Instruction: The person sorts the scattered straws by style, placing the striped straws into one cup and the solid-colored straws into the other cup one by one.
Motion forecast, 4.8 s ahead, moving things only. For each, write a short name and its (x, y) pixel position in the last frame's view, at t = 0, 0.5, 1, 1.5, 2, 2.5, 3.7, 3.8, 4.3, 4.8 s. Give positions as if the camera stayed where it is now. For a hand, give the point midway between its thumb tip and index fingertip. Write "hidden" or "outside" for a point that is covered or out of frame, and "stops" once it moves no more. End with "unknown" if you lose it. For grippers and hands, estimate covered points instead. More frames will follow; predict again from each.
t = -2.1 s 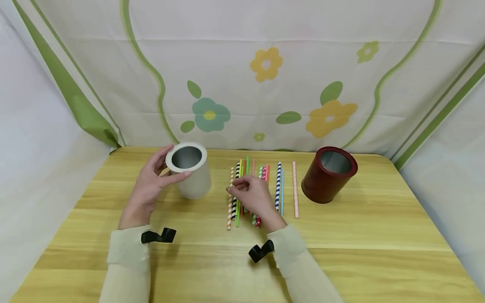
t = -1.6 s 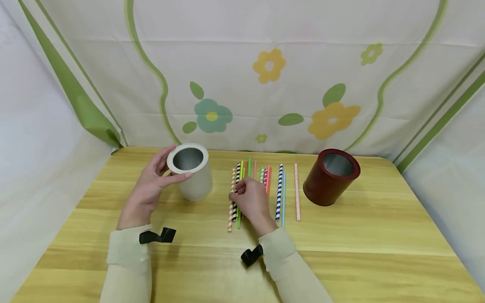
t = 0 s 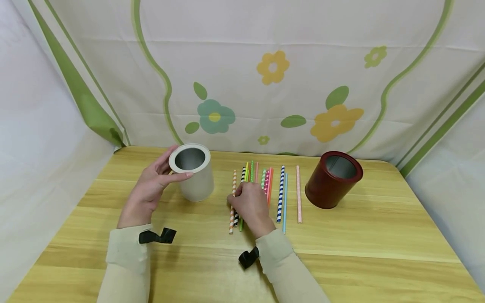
orange and white striped straw: (233, 202) (234, 202) (237, 194) (237, 186) (238, 181) (240, 173) (220, 142) (218, 143) (207, 153) (201, 160)
right hand: (233, 201) (233, 201) (235, 191) (236, 184) (238, 179) (241, 171) (220, 140) (217, 141) (207, 150) (205, 157)

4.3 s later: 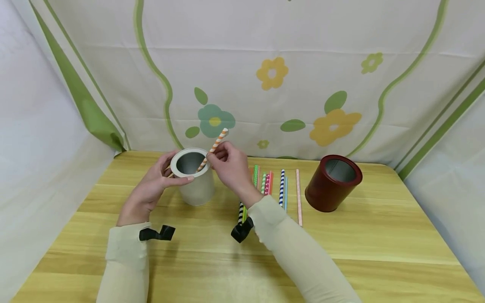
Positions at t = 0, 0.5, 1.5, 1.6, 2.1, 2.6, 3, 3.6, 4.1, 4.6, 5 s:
orange and white striped straw: (208, 157) (202, 163) (200, 168) stops
right hand: (208, 154) (206, 161) (211, 164) (213, 167) (232, 181) (239, 188) (240, 193) (244, 198) stops

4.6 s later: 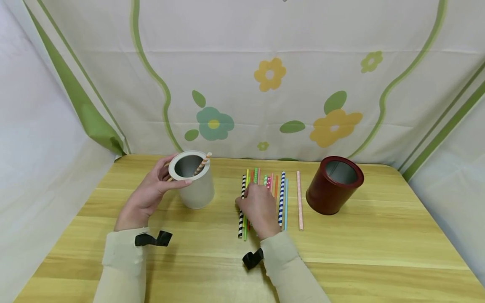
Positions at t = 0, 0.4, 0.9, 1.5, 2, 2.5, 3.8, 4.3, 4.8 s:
black and white striped straw: (242, 206) (241, 206) (243, 207) (243, 200) (241, 189) (249, 178) (233, 158) (220, 157) (217, 156)
right hand: (243, 203) (242, 205) (240, 202) (241, 193) (242, 183) (253, 174) (236, 159) (225, 154) (221, 151)

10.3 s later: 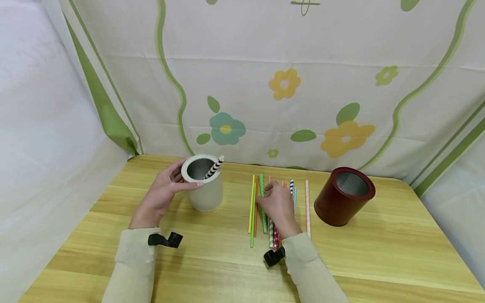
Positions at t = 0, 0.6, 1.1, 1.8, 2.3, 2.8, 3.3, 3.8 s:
green dotted straw: (263, 204) (264, 200) (264, 189) (273, 177) (274, 169) (278, 167) (263, 164) (247, 160)
right hand: (260, 196) (263, 190) (267, 180) (275, 169) (280, 167) (283, 167) (268, 163) (250, 159)

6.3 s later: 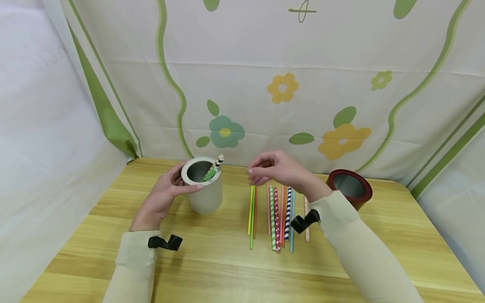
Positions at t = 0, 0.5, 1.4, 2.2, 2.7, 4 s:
right hand: (247, 174) (271, 188) (278, 200) (275, 207) (276, 210) (280, 207)

